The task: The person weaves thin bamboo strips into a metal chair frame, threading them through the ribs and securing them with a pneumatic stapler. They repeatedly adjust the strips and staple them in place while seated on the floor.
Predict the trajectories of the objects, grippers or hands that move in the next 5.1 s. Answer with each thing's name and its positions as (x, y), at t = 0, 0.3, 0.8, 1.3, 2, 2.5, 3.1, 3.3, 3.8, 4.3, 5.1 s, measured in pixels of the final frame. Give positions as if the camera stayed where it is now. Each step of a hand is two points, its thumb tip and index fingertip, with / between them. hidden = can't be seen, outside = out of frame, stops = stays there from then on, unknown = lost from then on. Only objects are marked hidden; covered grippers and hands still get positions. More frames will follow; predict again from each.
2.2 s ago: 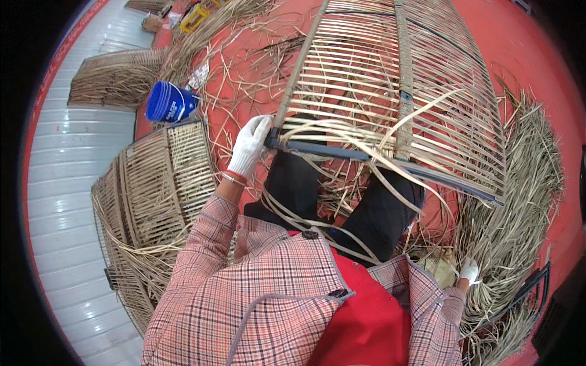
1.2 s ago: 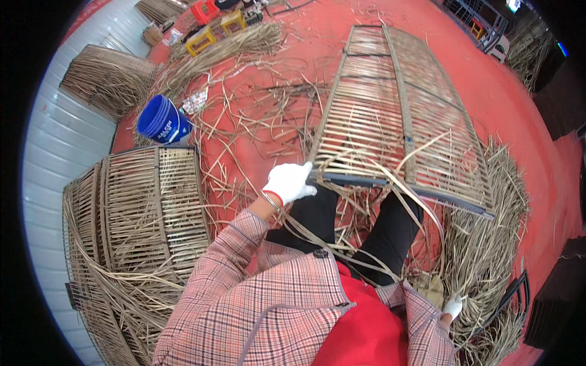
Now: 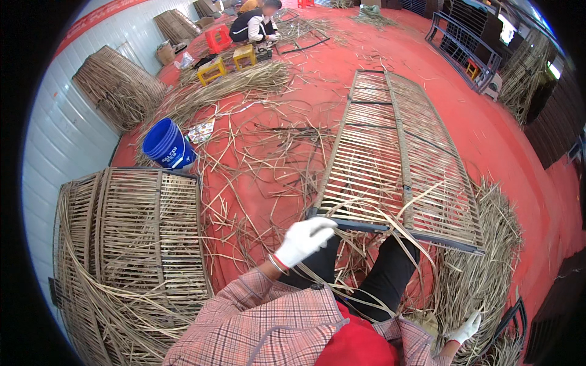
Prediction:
metal chair frame woven with bamboo strips: (399, 156) (399, 156) (399, 156) (399, 156) (399, 156) (399, 156) (399, 156) (399, 156) (399, 156) (399, 156) (398, 174)
long thin bamboo strip: hidden (407, 265) (294, 246) (252, 295) (319, 249) (305, 295) (312, 269) (308, 265) (330, 226) (317, 233) (314, 214)
left hand: (330, 234)/(333, 225) (385, 270)/(399, 261) (192, 176)/(193, 173) (90, 203)/(91, 197) (319, 249)/(328, 247) (272, 284)/(277, 281) (269, 293)/(271, 293) (274, 282)/(279, 274) (316, 235)/(325, 226) (308, 241)/(312, 234) (312, 221)/(310, 221)
right hand: (476, 311)/(473, 309) (411, 287)/(408, 284) (394, 295)/(394, 292) (444, 279)/(442, 272) (270, 292)/(267, 286) (305, 251)/(297, 245) (324, 233)/(313, 242) (322, 224)/(307, 237) (311, 229)/(311, 227) (321, 229)/(321, 228) (409, 182)/(419, 177)

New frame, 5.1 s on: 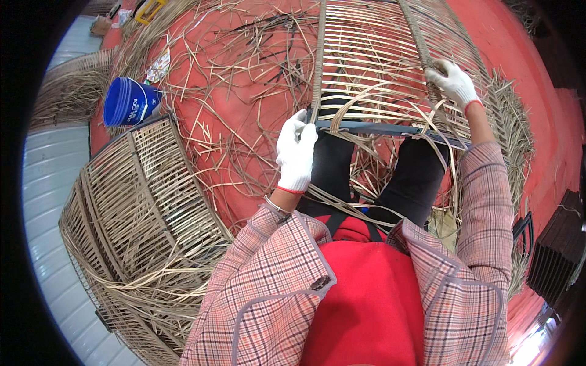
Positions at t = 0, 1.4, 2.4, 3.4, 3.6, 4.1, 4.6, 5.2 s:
metal chair frame woven with bamboo strips: (409, 55) (420, 97) (420, 100) (433, 108) (436, 115) (437, 113) (451, 118) (407, 55)
long thin bamboo strip: (309, 117) (295, 129) (301, 125) hidden hidden hidden hidden hidden
black pneumatic stapler: hidden hidden hidden hidden hidden (430, 298) (444, 257) (453, 91)
left hand: (308, 126)/(306, 126) (293, 136)/(291, 145) (295, 123)/(301, 127) (296, 116)/(301, 114) (300, 123)/(305, 117) (282, 108)/(284, 111) (314, 127)/(313, 120) (332, 140)/(325, 141)
right hand: (428, 66)/(437, 60) (425, 108)/(440, 118) (426, 112)/(436, 119) (437, 112)/(451, 113) (496, 173)/(506, 167) (425, 303)/(431, 310) (478, 291)/(488, 298) (497, 88)/(481, 73)

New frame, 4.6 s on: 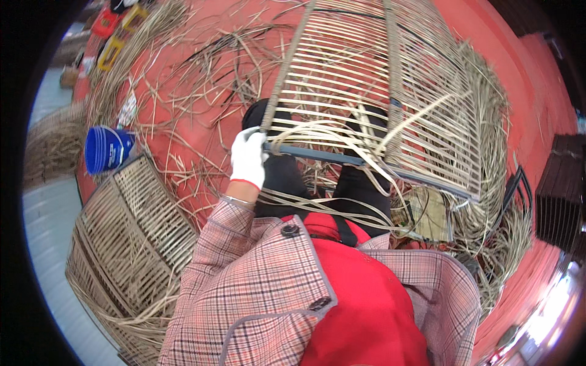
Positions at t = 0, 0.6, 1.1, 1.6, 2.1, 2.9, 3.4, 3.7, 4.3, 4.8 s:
metal chair frame woven with bamboo strips: (385, 87) (332, 43) (313, 41) (304, 52) (314, 51) (314, 43) (320, 44) (335, 49) (342, 66) (376, 94)
black pneumatic stapler: (426, 230) (366, 58) (307, 93) (323, 99) (312, 104) (305, 96) (300, 99) (310, 106) (369, 87) (499, 213)
left hand: (259, 134)/(258, 128) (277, 142)/(273, 145) (284, 144)/(279, 150) (283, 143)/(279, 150) (290, 144)/(284, 152) (289, 149)/(280, 149) (293, 149)/(286, 151) (290, 146)/(287, 149) (281, 157)/(284, 150) (273, 157)/(272, 147)
right hand: (477, 257)/(490, 262) (402, 35)/(390, 30) (328, 112)/(306, 83) (355, 117)/(319, 86) (342, 119)/(313, 91) (328, 112)/(304, 92) (319, 113)/(297, 102) (330, 115)/(316, 100) (380, 111)/(373, 93) (488, 220)/(495, 215)

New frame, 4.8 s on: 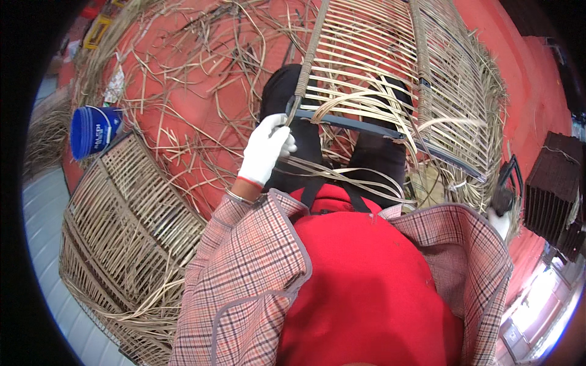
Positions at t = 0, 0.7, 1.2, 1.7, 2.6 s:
metal chair frame woven with bamboo strips: (403, 70) (421, 38) (469, 5) hidden (482, 1)
left hand: (287, 128)/(283, 117) (309, 113)/(306, 94) (348, 14)/outside outside (405, 12)/outside
right hand: (491, 206)/(497, 202) (453, 244)/(460, 247) (514, 111)/(493, 81) unknown

